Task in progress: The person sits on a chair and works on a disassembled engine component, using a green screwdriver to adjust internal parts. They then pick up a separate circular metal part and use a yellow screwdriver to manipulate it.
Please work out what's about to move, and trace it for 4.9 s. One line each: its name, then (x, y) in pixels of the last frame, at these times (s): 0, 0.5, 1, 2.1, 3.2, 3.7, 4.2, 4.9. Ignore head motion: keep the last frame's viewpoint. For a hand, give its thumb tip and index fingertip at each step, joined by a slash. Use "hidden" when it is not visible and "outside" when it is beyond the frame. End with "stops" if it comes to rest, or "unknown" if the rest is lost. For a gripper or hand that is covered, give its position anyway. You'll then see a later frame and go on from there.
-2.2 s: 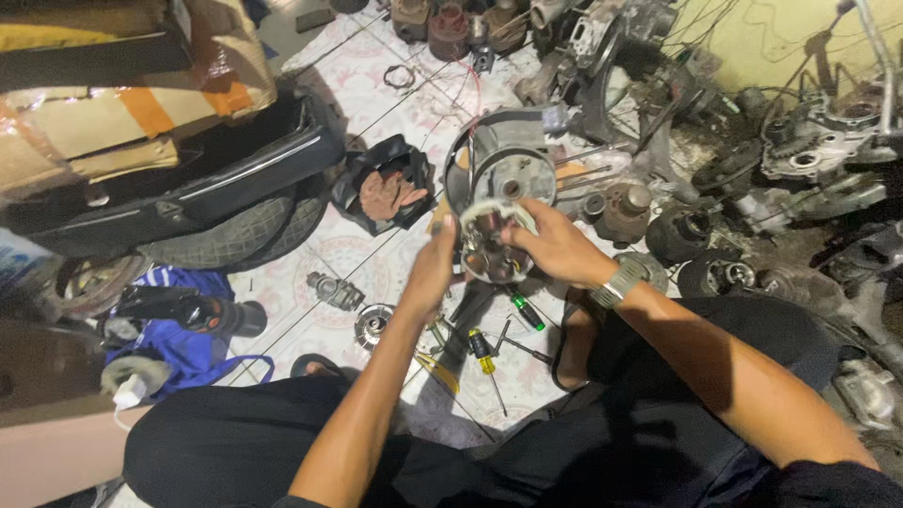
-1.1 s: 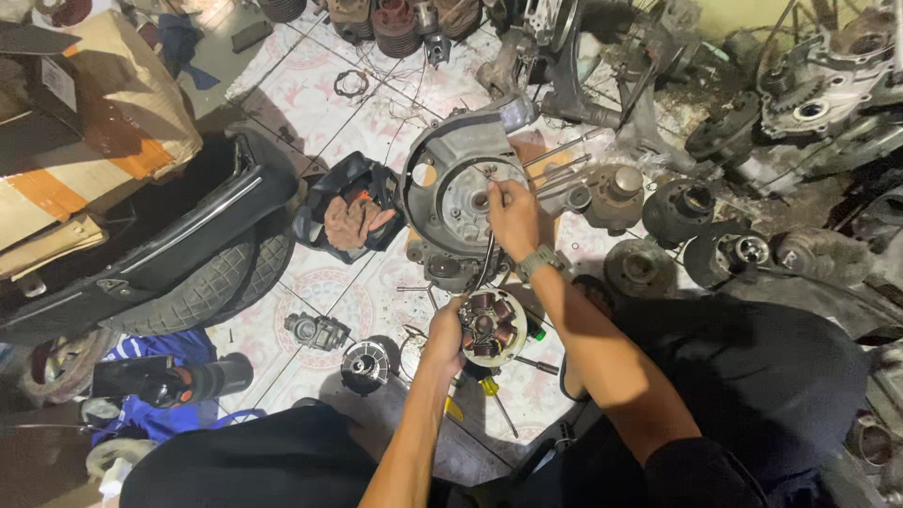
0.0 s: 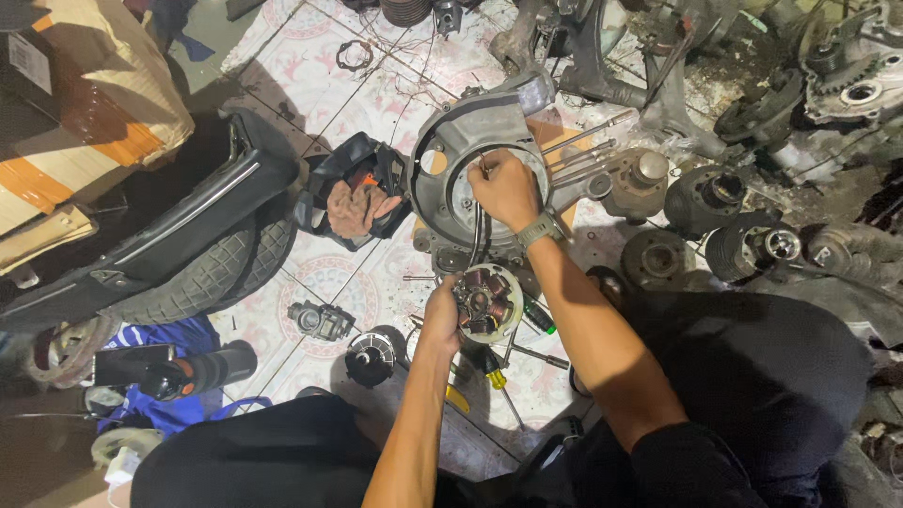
round stator plate with copper coils: (487, 303) (492, 296) (489, 278) (499, 261) (501, 230) (505, 212) (503, 201) (498, 193)
left hand: (467, 279)/(479, 287) (471, 273)/(482, 280) (466, 256)/(480, 261) (480, 243)/(493, 249) (478, 217)/(493, 222) (471, 199)/(482, 202) (471, 189)/(484, 184) (439, 212)/(406, 189)
right hand: (476, 176)/(483, 174) (482, 173)/(479, 166) (472, 204)/(479, 177) (477, 186)/(472, 172) (508, 167)/(506, 145) (501, 222)/(512, 169) (502, 244)/(509, 175) (499, 233)/(505, 175)

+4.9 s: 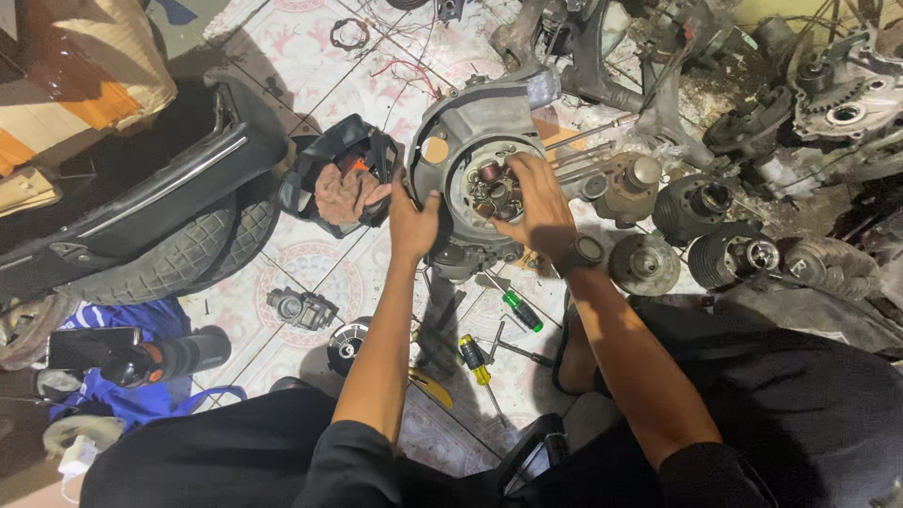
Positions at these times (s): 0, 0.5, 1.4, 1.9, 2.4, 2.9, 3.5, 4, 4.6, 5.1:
left hand: (437, 201)/(402, 174) (454, 205)/(406, 172) (463, 200)/(408, 177) (463, 201)/(405, 175) (464, 202)/(408, 179) (465, 194)/(406, 179) (466, 205)/(406, 172) stops
right hand: (495, 226)/(507, 166) (498, 227)/(509, 169) (511, 229)/(517, 169) (510, 223)/(505, 170) (511, 221)/(506, 171) (502, 224)/(508, 174) (505, 226)/(506, 173) (524, 221)/(567, 167) (531, 206)/(552, 186) (530, 208)/(551, 187)

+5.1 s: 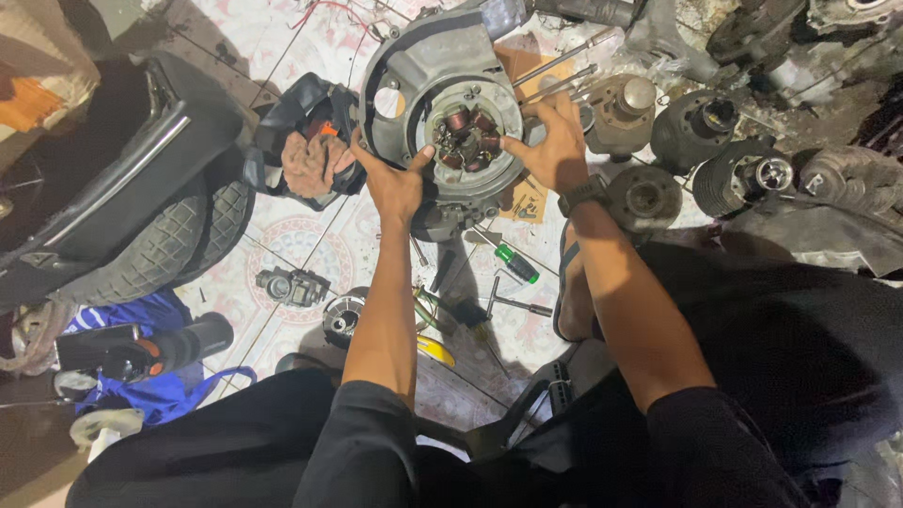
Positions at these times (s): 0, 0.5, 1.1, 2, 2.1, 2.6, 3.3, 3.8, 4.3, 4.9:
small metal screw: hidden hidden hidden hidden hidden hidden hidden (531, 199) (528, 198) (506, 210)
left hand: (432, 153)/(359, 133) (429, 153)/(360, 131) (432, 155)/(358, 130) (431, 156)/(355, 136) (429, 158)/(352, 137) (406, 195)/(379, 193) (382, 203)/(365, 201) (378, 204)/(363, 202) (375, 207)/(362, 203) (501, 224)/(500, 205)
right hand: (502, 150)/(522, 123) (507, 162)/(527, 121) (474, 174)/(460, 112) (509, 141)/(516, 104) (563, 136)/(557, 124) (547, 208)/(545, 209) (536, 192)/(538, 195) (529, 201)/(534, 200) (527, 209)/(528, 210) (507, 206)/(505, 211)

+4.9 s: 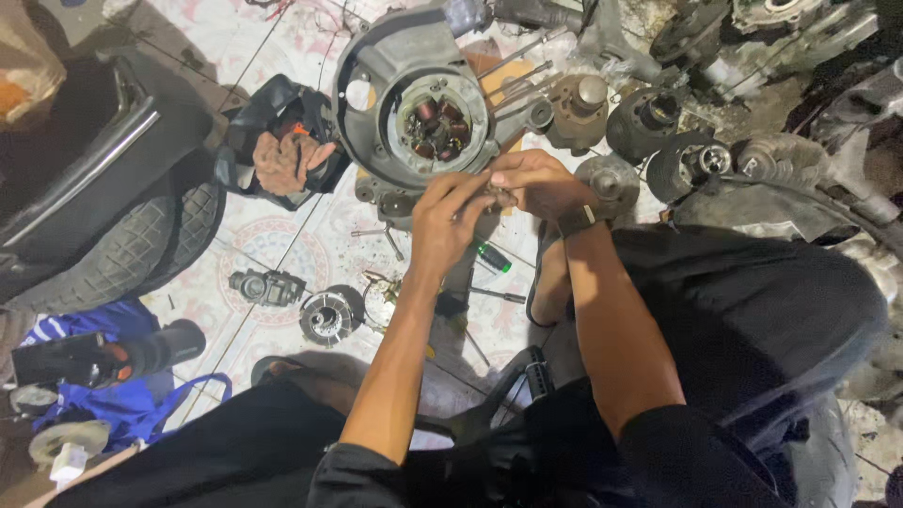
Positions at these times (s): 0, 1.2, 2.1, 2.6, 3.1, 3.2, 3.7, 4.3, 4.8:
small metal screw: (494, 188) (465, 78) (447, 79) (443, 80) (452, 79) (453, 80) (451, 79) hidden hidden
left hand: (490, 200)/(489, 181) (417, 156)/(412, 153) (425, 159)/(423, 154) (426, 159)/(424, 156) (425, 160)/(425, 156) (424, 160)/(423, 154) (415, 149)/(413, 140) (415, 152)/(420, 143) (412, 151)/(421, 144)
right hand: (494, 185)/(492, 191) (472, 92)/(468, 77) (470, 82)/(457, 76) (452, 87)/(458, 87) (460, 79)/(464, 81) (458, 81)/(465, 81) (463, 79)/(462, 73) (501, 225)/(502, 222) (490, 263)/(500, 240)

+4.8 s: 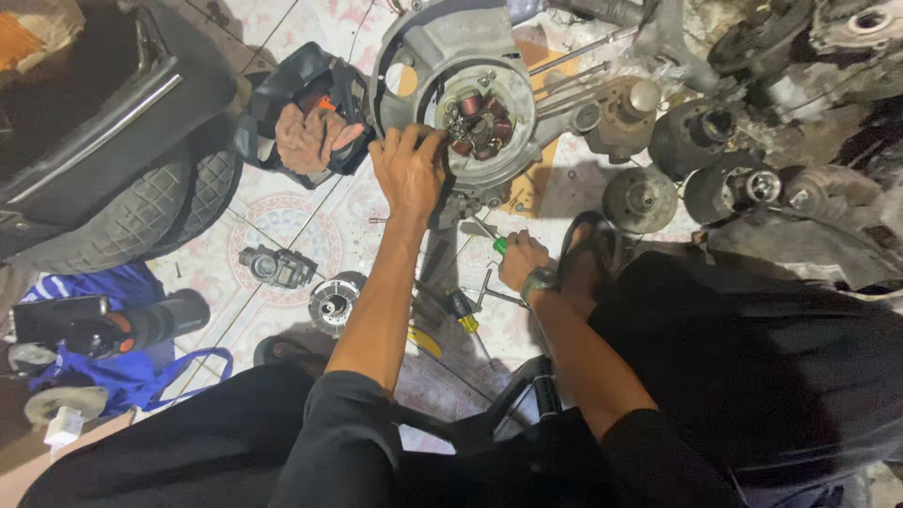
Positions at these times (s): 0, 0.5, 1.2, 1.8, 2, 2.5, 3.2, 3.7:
green-handled screwdriver: (502, 247) (510, 262) (468, 182) (460, 178) (460, 178) (455, 180) (438, 187) (445, 191)
left hand: (435, 153)/(446, 146) (438, 145)/(434, 145) (436, 150)/(428, 147) (437, 148)/(429, 149) (437, 149)/(429, 149) (437, 150)/(431, 149) (433, 153)/(424, 144) (436, 152)/(430, 155)
right hand: (501, 269)/(513, 246) (527, 277)/(522, 254) (491, 217)/(486, 190) (489, 205)/(483, 184) (488, 212)/(480, 186) (475, 206)/(466, 182) (450, 217)/(455, 185) (471, 229)/(466, 193)

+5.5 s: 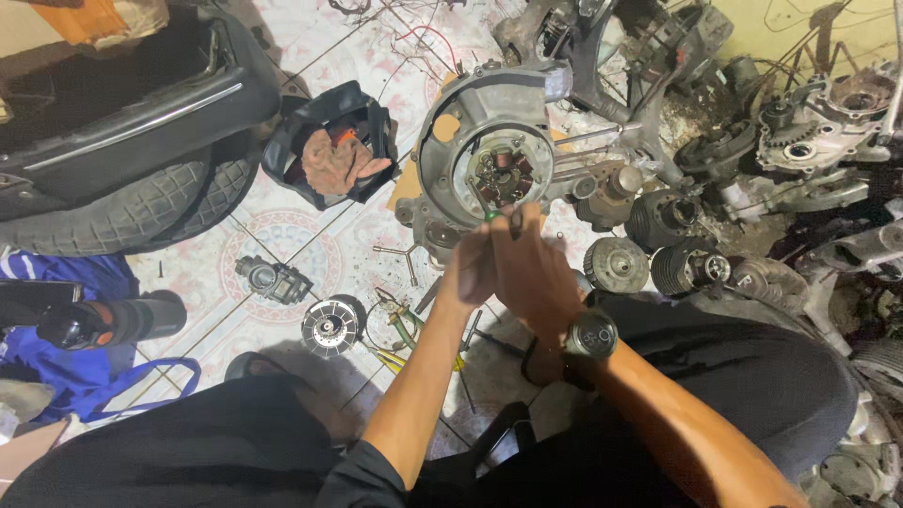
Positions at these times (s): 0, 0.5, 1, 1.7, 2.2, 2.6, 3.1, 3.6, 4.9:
left hand: (511, 243)/(516, 242) (488, 231)/(515, 215) (478, 218)/(515, 231) (481, 215)/(517, 216) (483, 219)/(512, 210) (480, 216)/(516, 223) (478, 223)/(514, 211) (482, 214)/(517, 219) (412, 188)/(440, 210)
right hand: (504, 257)/(498, 233) (509, 261)/(500, 227) (496, 269)/(513, 222) (486, 260)/(514, 232) (491, 259)/(521, 246) (485, 269)/(509, 235) (495, 263)/(515, 232) (486, 256)/(505, 234) (493, 248)/(500, 216)

